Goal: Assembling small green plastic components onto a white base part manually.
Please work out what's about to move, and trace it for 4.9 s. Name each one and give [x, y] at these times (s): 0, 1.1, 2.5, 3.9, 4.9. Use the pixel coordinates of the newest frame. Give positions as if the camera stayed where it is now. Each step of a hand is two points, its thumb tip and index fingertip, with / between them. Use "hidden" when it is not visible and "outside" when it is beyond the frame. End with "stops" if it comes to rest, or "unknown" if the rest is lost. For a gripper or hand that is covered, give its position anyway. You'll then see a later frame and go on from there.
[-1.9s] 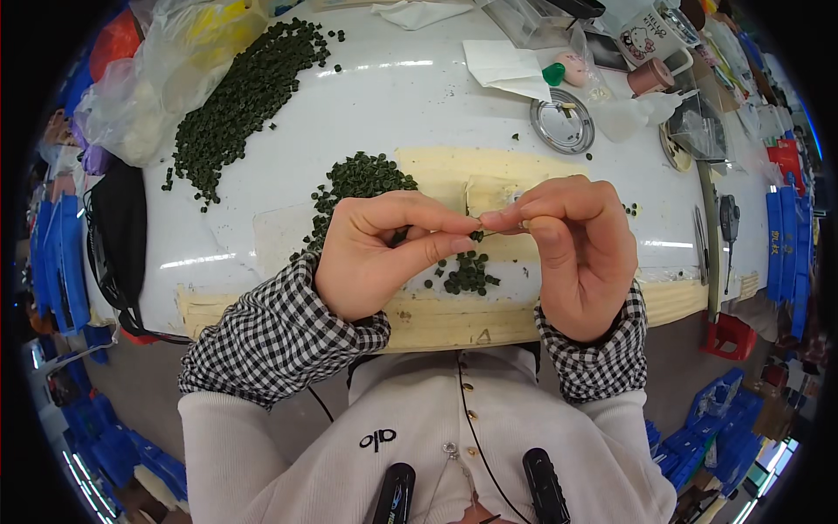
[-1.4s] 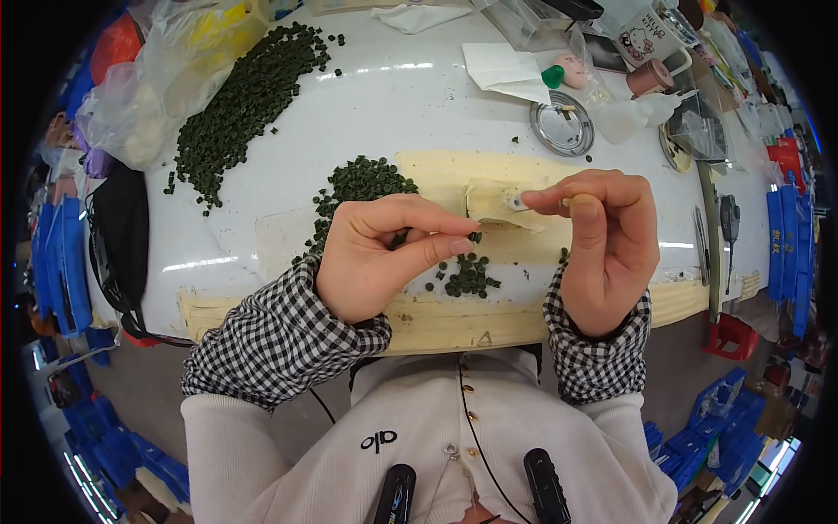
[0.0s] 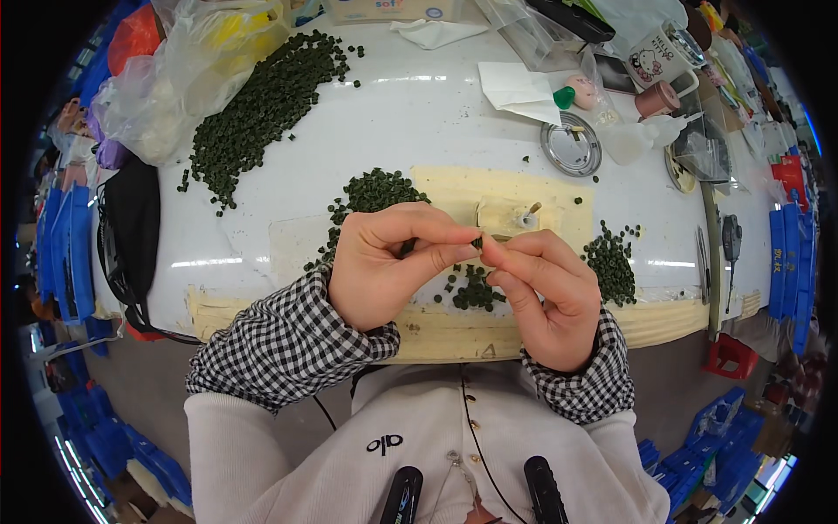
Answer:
small green plastic cap: hidden hidden hidden [499, 250] [481, 248]
left hand: [461, 256]/[476, 235] [461, 258]/[473, 238] [428, 201]/[449, 188] [455, 243]/[474, 230] [453, 231]/[471, 247]
right hand: [500, 274]/[486, 240] [502, 278]/[487, 241] [606, 226]/[612, 225] [506, 260]/[502, 246] [489, 272]/[490, 244]

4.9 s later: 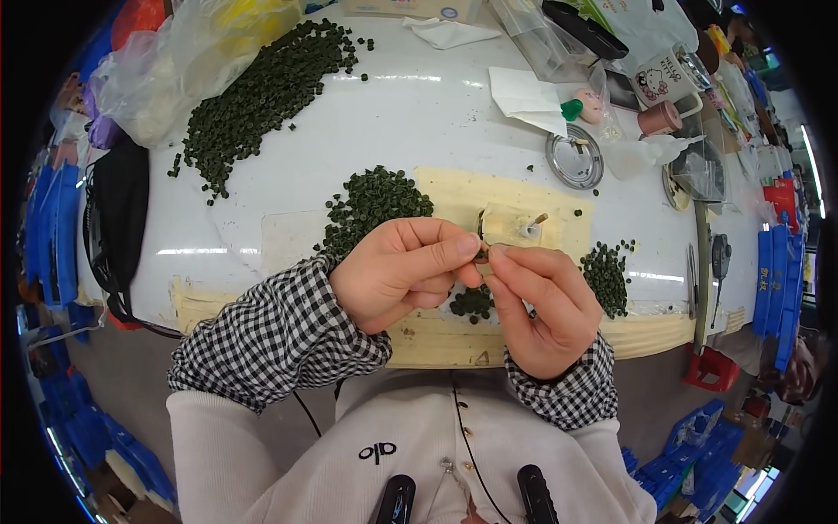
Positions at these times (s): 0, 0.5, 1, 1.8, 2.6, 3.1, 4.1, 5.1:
needle applicator with tan handle: [540, 220] [540, 220] [540, 220] [540, 220] [540, 220] [540, 220] [540, 220] [545, 253]
left hand: [457, 237]/[474, 253] [454, 230]/[465, 251] [460, 228]/[464, 245] [457, 262]/[461, 243] [454, 264]/[463, 241] [451, 262]/[459, 242] [457, 263]/[464, 243] [465, 272]/[477, 251]

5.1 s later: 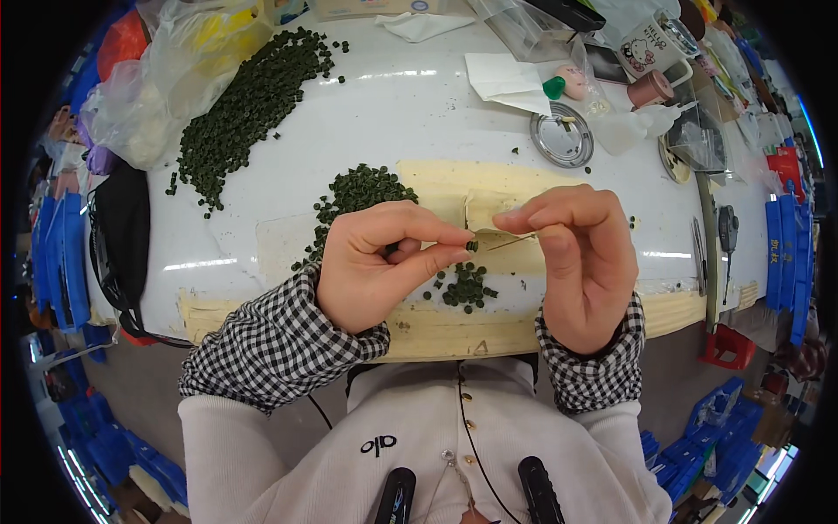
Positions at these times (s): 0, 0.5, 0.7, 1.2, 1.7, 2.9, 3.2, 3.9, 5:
needle applicator with tan handle: [526, 236] [510, 243] [535, 226] [523, 201] stops
small green plastic piece: [470, 246] [471, 248] [471, 248] [463, 235] [461, 231] [461, 232] [472, 274] hidden hidden
small green plastic cap: [475, 246] [476, 248] [476, 248] [468, 235] [466, 231] [467, 232] [477, 275] hidden hidden
small green plastic piece: hidden hidden hidden hidden hidden hidden hidden [408, 201] [449, 223]
right hand: [541, 228]/[534, 214] [523, 231]/[517, 221] [540, 218]/[537, 212] [541, 220]/[546, 187] [500, 269]/[469, 223] [495, 268]/[474, 222] [579, 226]/[584, 216] [594, 224]/[600, 222] [556, 238]/[557, 220]

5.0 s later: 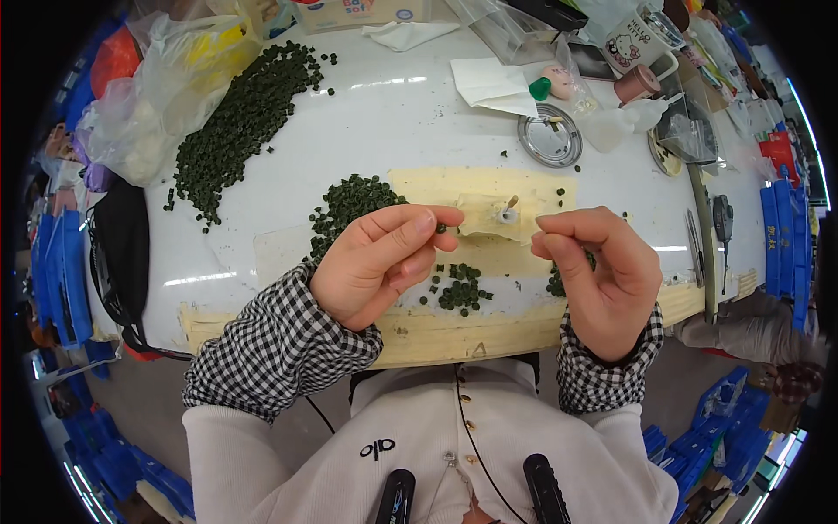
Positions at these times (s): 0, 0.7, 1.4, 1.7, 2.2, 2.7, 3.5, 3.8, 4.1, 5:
small green plastic piece: [441, 228] [450, 244] [455, 250] [451, 240] stops
small green plastic cap: hidden [477, 248] [461, 251] [455, 241] [458, 237] stops
left hand: [421, 220]/[453, 213] [433, 255]/[443, 233] [445, 265]/[443, 248] [440, 255]/[443, 235] [437, 255]/[441, 235] [436, 256]/[446, 233] stops
right hand: [547, 238]/[547, 220] [489, 259]/[480, 237] [479, 261]/[473, 240] [476, 264]/[462, 238] [477, 267]/[462, 235] [474, 266]/[458, 231] stops

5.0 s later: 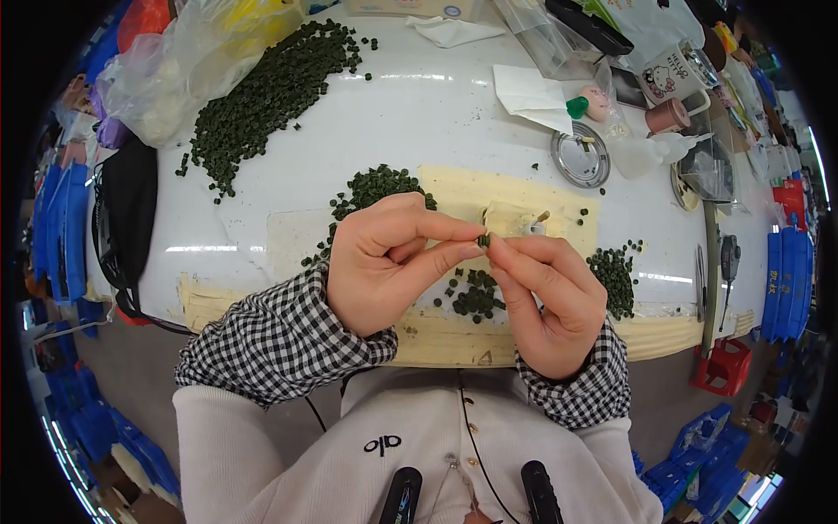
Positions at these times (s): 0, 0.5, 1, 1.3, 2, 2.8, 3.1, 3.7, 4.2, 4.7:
needle applicator with tan handle: [542, 217] [542, 217] [540, 214] [600, 237] [528, 253] [544, 217] stops
small green plastic piece: [482, 241] [483, 241] [482, 241] [484, 244] [484, 246] [483, 248] [483, 248] [482, 259] hidden hidden
small green plastic cap: [487, 241] [488, 241] [487, 241] [489, 244] [489, 246] [489, 249] [488, 248] [487, 260] hidden hidden
right hand: [500, 272]/[493, 235] [504, 271]/[498, 235] [546, 223]/[553, 209] [588, 236]/[604, 224] [549, 247]/[540, 234] [546, 250]/[554, 225] [502, 284]/[501, 248] [532, 273]/[537, 246] [605, 250]/[614, 252] [613, 248]/[622, 242]

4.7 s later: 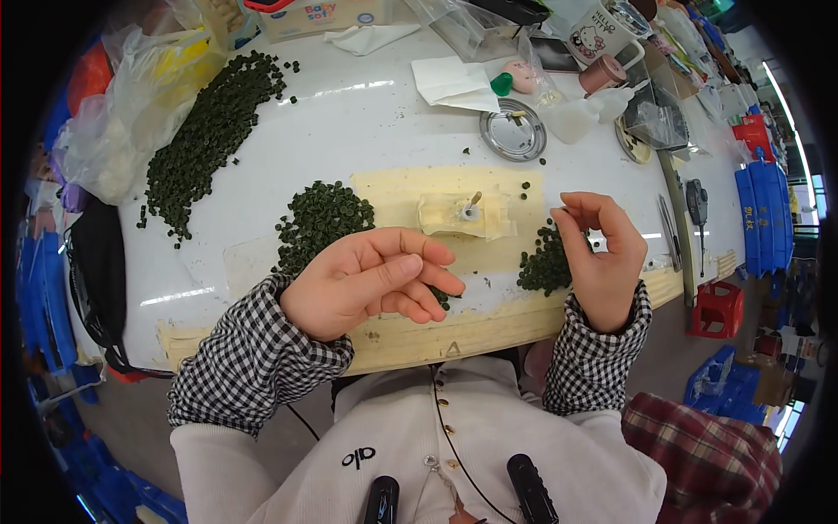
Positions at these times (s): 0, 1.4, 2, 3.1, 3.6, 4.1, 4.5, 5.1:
small green plastic cap: hidden [450, 237] [446, 236] [420, 239] [415, 239] [417, 227] stops
left hand: [416, 258]/[439, 266] [383, 230]/[407, 217] [386, 236]/[407, 221] [392, 239]/[410, 234] [395, 238]/[407, 230] [400, 247]/[404, 220] [393, 250]/[398, 226] [401, 251]/[404, 224]
right hand: [563, 216]/[570, 207] [462, 246]/[442, 229] [453, 248]/[438, 228] [437, 258]/[429, 237] [434, 259]/[422, 236] [437, 259]/[419, 226] stops

